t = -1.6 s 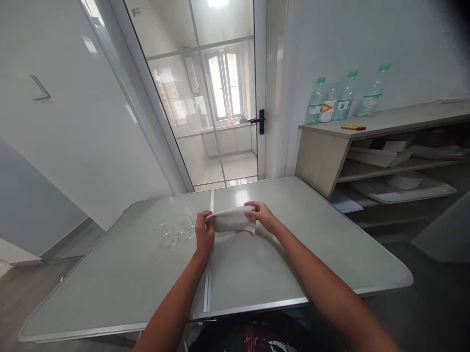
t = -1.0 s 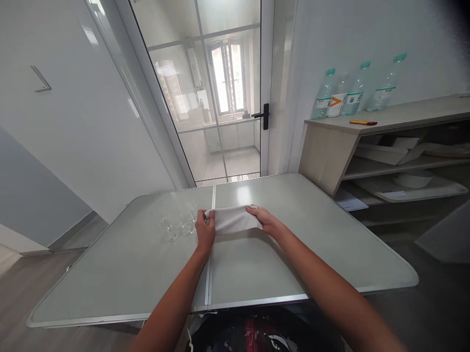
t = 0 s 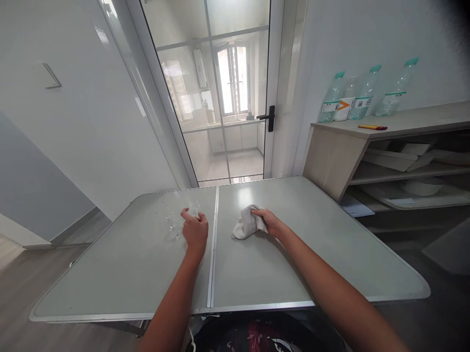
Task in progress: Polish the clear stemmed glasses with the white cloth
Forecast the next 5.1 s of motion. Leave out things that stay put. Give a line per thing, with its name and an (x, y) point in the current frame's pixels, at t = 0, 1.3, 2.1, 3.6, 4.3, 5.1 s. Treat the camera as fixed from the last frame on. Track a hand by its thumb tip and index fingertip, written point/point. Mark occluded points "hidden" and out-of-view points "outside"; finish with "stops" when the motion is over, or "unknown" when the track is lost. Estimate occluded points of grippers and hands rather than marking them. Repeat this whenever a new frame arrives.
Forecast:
white cloth: (248, 224) (243, 211) (252, 213) (250, 221) stops
clear stemmed glass: (193, 216) (235, 230) (242, 218) (241, 223) stops
left hand: (199, 215)/(187, 209) (227, 217)/(226, 213) (237, 226)/(234, 220) (236, 223)/(234, 227) (238, 226)/(234, 230) (239, 229)/(232, 231)

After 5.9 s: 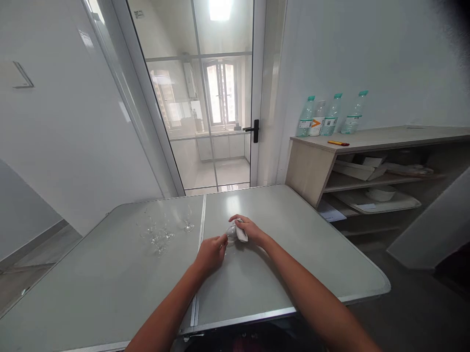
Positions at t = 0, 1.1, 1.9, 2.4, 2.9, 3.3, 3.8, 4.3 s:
white cloth: (239, 232) (239, 231) (242, 224) (225, 221) (236, 237) (229, 220) (239, 225) (238, 231)
clear stemmed glass: (231, 235) (230, 235) (232, 228) (224, 228) (230, 233) stops
left hand: (228, 244)/(225, 246) (226, 239)/(220, 240) (221, 238)/(222, 243) (219, 238)/(221, 242) (224, 238)/(221, 242) stops
right hand: (233, 219)/(230, 222) (233, 219)/(233, 223) (243, 210)/(241, 211) (223, 239)/(215, 230) (236, 215)/(232, 224) (229, 228)/(222, 225) (240, 211)/(240, 219) (236, 217)/(229, 213)

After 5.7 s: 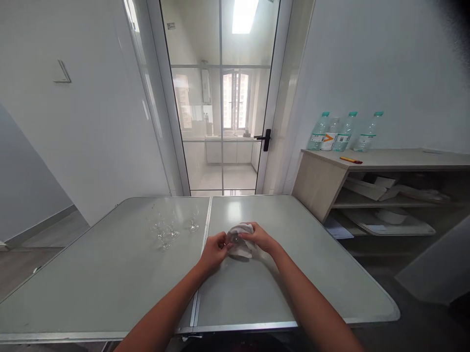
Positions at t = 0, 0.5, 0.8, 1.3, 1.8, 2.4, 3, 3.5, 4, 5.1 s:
white cloth: (242, 241) (244, 245) (241, 237) (236, 226) (236, 233) (246, 240) (234, 229) (240, 236) hidden (230, 246)
clear stemmed glass: (235, 239) (236, 244) (238, 237) (230, 229) (234, 239) (240, 241) (229, 231) (236, 238) (232, 232) (220, 237)
left hand: (231, 246)/(226, 248) (231, 250)/(229, 256) (232, 243)/(227, 246) (226, 233)/(224, 239) (232, 245)/(227, 248) (235, 245)/(228, 248) (227, 233)/(224, 239) (232, 245)/(229, 248) (230, 238)/(227, 233) (227, 243)/(220, 226)

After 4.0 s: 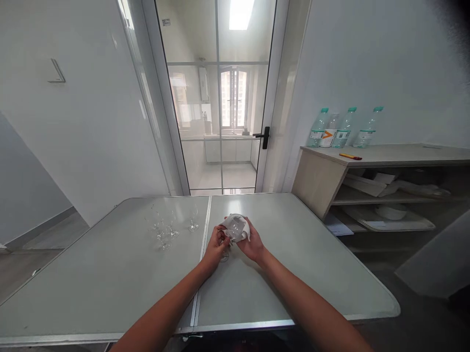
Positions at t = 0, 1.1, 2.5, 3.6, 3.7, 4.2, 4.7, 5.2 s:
clear stemmed glass: (232, 231) (220, 236) (218, 233) (226, 233) stops
left hand: (230, 237)/(227, 231) (227, 242)/(220, 225) (221, 230)/(217, 222) (225, 233)/(223, 221) (223, 231)/(221, 220) stops

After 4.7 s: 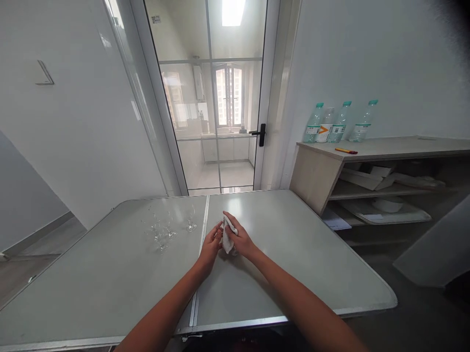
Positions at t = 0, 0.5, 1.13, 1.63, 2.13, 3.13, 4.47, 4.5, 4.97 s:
white cloth: (228, 236) (228, 234) (227, 234) (226, 234) (227, 237) (231, 229) (229, 239) (229, 239) (222, 248)
right hand: (226, 226)/(223, 213) (227, 225)/(224, 214) (228, 224)/(222, 217) (227, 224)/(222, 219) (227, 226)/(222, 215) (233, 228)/(229, 227) (226, 231)/(221, 222) (226, 231)/(222, 224) (224, 232)/(223, 236)

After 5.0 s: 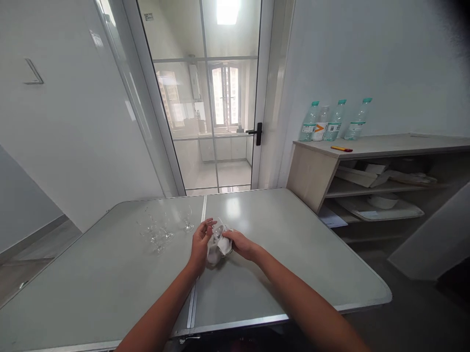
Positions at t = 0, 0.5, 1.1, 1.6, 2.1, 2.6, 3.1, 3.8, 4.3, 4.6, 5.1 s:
white cloth: (220, 248) (220, 243) (223, 251) (222, 250) (218, 244) (221, 241) (225, 248) (231, 224) (228, 231) (225, 233) (223, 228)
clear stemmed glass: (216, 233) (213, 231) (218, 232) (214, 229) (211, 231) (213, 232) (214, 231) (217, 232) (216, 236) (204, 226) (198, 226)
left hand: (211, 226)/(213, 220) (214, 228)/(209, 222) (211, 226)/(215, 220) (215, 227)/(210, 221) (215, 228)/(212, 221) (217, 230)/(213, 224) (217, 230)/(212, 222) (219, 234)/(213, 223) (222, 238)/(215, 225) (205, 226)/(198, 218) (194, 222)/(192, 219)
right hand: (221, 233)/(221, 236) (218, 240)/(220, 235) (220, 239)/(222, 241) (219, 240)/(222, 241) (218, 241)/(218, 238) (224, 245)/(221, 238) (224, 242)/(222, 241) (234, 218)/(235, 220) (226, 225)/(228, 228) (226, 236)/(216, 228) (224, 238)/(221, 239)

